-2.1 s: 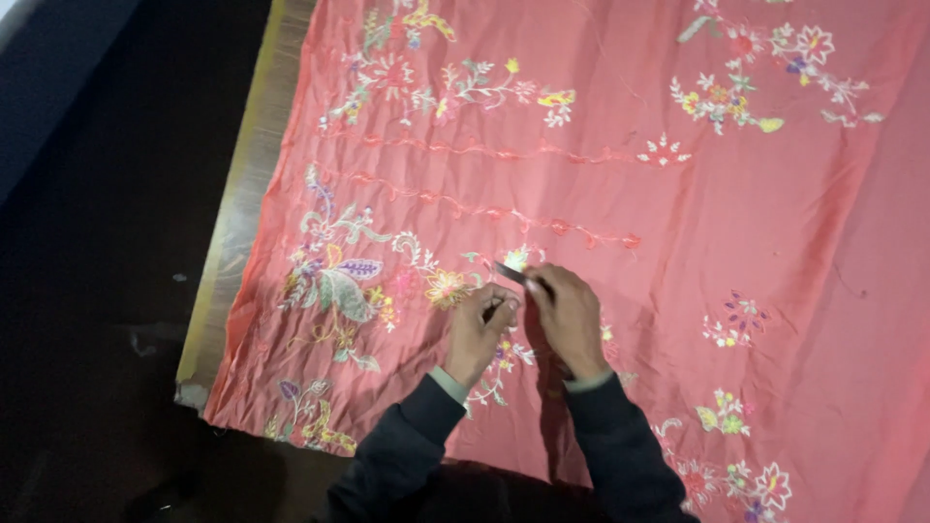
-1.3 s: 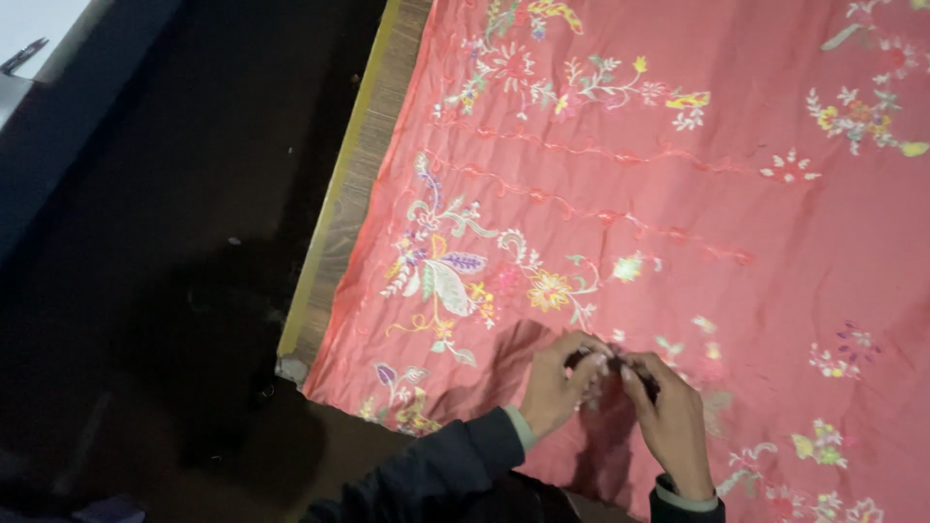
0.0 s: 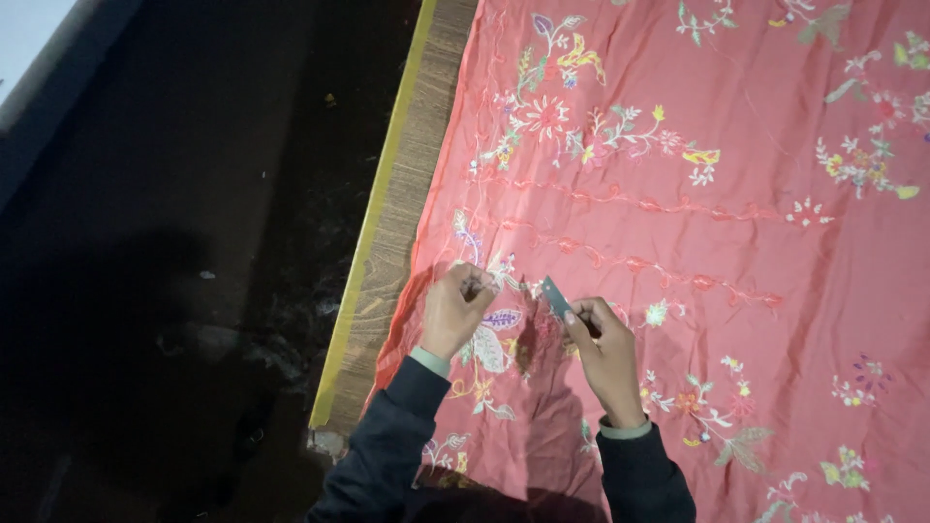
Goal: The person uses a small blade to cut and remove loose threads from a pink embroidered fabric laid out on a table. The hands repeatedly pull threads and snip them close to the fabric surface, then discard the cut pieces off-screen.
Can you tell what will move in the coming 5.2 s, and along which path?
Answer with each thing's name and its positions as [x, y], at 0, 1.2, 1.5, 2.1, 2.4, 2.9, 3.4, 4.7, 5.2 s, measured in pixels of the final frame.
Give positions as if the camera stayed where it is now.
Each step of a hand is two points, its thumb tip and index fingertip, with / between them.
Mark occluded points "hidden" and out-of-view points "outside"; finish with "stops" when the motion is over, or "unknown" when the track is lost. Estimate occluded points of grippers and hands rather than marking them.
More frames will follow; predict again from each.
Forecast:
small metal thread-cutting blade: [558, 301] [500, 281] [494, 289] [475, 321] [481, 360] [588, 363] [561, 324] [546, 329] [551, 375]
pink embroidered fabric: [668, 261] [670, 259] [668, 262] [681, 277] [684, 290] [697, 301] [697, 301] [705, 301] [709, 308]
left hand: [495, 290]/[491, 282] [485, 289]/[490, 285] [451, 301]/[457, 302] [444, 307]/[452, 305] [445, 315]/[455, 310] [499, 306]/[508, 309] [507, 325]/[512, 315] [523, 315]/[530, 310] [520, 310]/[524, 311]
right hand: [567, 315]/[564, 316] [512, 289]/[506, 280] [506, 303]/[499, 292] [480, 330]/[474, 318] [488, 370]/[484, 352] [597, 379]/[592, 369] [566, 337]/[563, 324] [551, 344]/[551, 337] [556, 386]/[550, 386]

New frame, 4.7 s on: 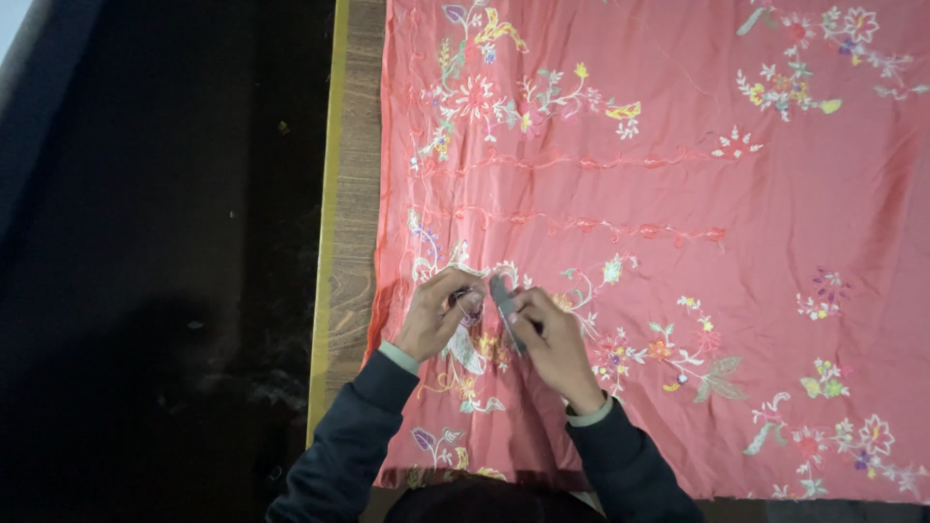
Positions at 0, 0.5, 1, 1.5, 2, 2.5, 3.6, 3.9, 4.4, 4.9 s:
small metal thread-cutting blade: [504, 304] [515, 346] [501, 344] [471, 257] [433, 271] [426, 316] [523, 296] [458, 306] [471, 314] [521, 318]
pink embroidered fabric: [647, 247] [648, 252] [653, 250] [644, 247] [627, 241] [616, 245] [625, 257] [625, 255] [608, 261] [608, 261]
long loose white thread: hidden hidden hidden hidden hidden hidden hidden hidden [364, 305] [210, 234]
left hand: [480, 294]/[485, 289] [472, 290]/[478, 290] [471, 290]/[476, 289] [436, 270]/[439, 272] [402, 279]/[405, 283] [377, 283]/[378, 281] [417, 315]/[421, 308] [416, 305]/[420, 295] [361, 304]/[359, 299] [112, 288]/[103, 308]
right hand: [511, 317]/[510, 310] [520, 355]/[517, 357] [503, 351]/[503, 357] [477, 271]/[475, 261] [443, 287]/[439, 274] [444, 329]/[436, 313] [531, 311]/[530, 301] [463, 321]/[460, 310] [483, 326]/[478, 314] [528, 334]/[524, 326]

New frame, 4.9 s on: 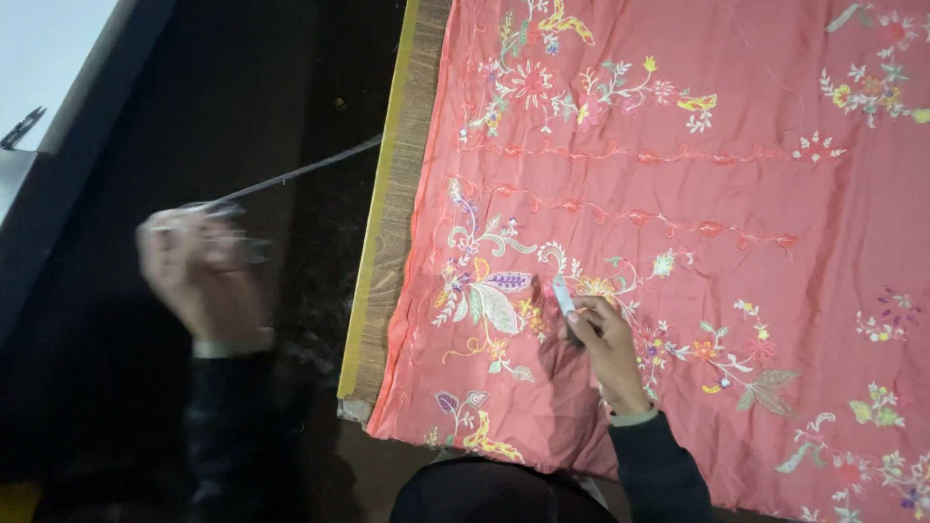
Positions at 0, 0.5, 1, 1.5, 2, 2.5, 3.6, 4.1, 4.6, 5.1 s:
small metal thread-cutting blade: [564, 298] [564, 302] [583, 334] [636, 311] [716, 338] [870, 264] outside outside outside outside
pink embroidered fabric: [668, 254] [668, 254] [668, 254] [668, 254] [725, 162] [782, 240] [722, 522] [706, 506] outside outside
long loose white thread: [283, 177] [341, 177] [360, 253] [378, 325] stops
left hand: [196, 216]/[188, 232] [291, 227]/[301, 210] [434, 42]/[427, 42] [264, 188]/[249, 172] [482, 150]/[491, 105] [498, 189]/[472, 150] outside outside outside outside
right hand: [570, 315]/[566, 307] [573, 316]/[568, 310] [591, 352]/[584, 349] [641, 332]/[636, 327] [715, 352]/[719, 352] [863, 277]/[873, 275] outside outside outside outside

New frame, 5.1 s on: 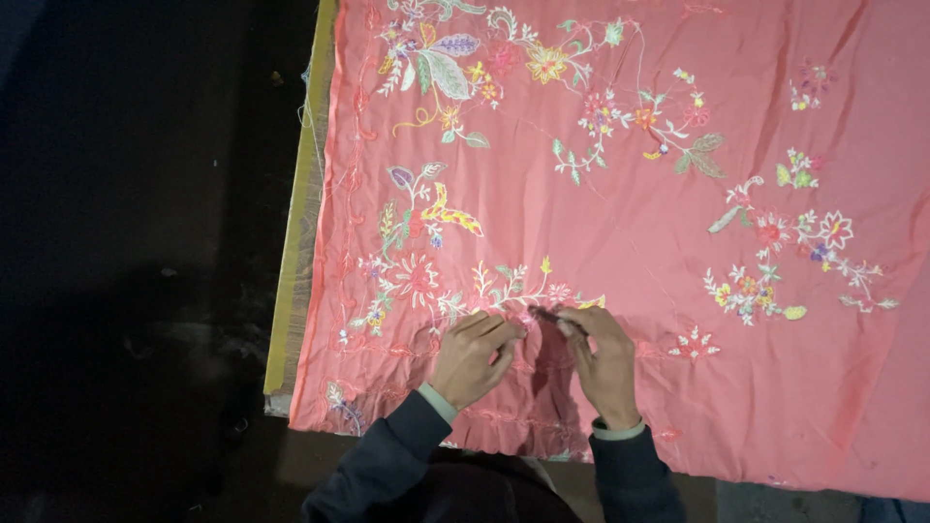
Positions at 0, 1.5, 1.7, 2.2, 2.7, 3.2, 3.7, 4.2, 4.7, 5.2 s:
small metal thread-cutting blade: [548, 317] [502, 304] [503, 308] [465, 314] [460, 326] [448, 340] [495, 304] [426, 226] [395, 196] [358, 177]
pink embroidered fabric: [618, 235] [557, 244] [557, 244] [557, 244] [557, 244] [557, 244] [557, 173] [520, 149] [502, 141] [465, 151]
long loose white thread: [302, 109] [302, 109] [302, 109] [302, 109] [302, 109] [302, 109] [302, 109] [302, 109] [307, 110] [275, 123]
left hand: [512, 340]/[520, 340] [456, 317]/[454, 315] [461, 314]/[458, 321] [443, 329]/[445, 320] [432, 340]/[431, 336] [389, 290]/[395, 286] [291, 164]/[296, 172] [336, 185]/[333, 180] [320, 178]/[309, 176] [255, 159]/[255, 165]
right hand: [562, 324]/[555, 314] [514, 320]/[509, 316] [514, 323]/[509, 319] [477, 327]/[475, 323] [468, 339]/[473, 341] [461, 352]/[459, 349] [505, 316]/[503, 320] [438, 242]/[435, 241] [400, 210]/[399, 204] [367, 201]/[366, 191]

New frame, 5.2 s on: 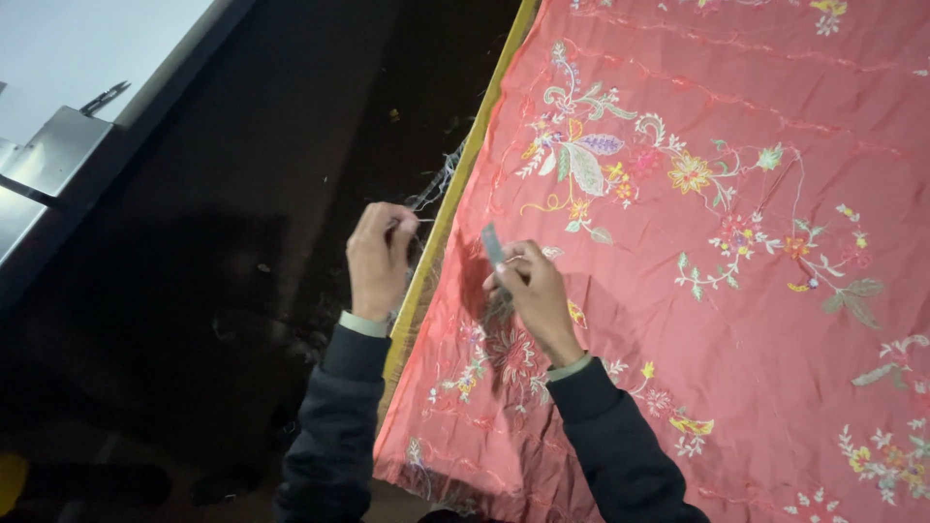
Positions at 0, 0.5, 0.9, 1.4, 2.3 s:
small metal thread-cutting blade: [494, 248] [595, 303] [612, 307] [622, 331] [658, 367]
long loose white thread: [433, 189] [287, 248] [173, 225] [263, 279] [222, 232]
left hand: [413, 219]/[411, 224] [102, 225]/[110, 222] [67, 120]/[41, 91] [338, 413]/[358, 350] [281, 231]/[272, 174]
right hand: [498, 273]/[498, 262] [598, 316]/[599, 315] [614, 328]/[613, 316] [623, 347]/[623, 337] [659, 388]/[658, 380]

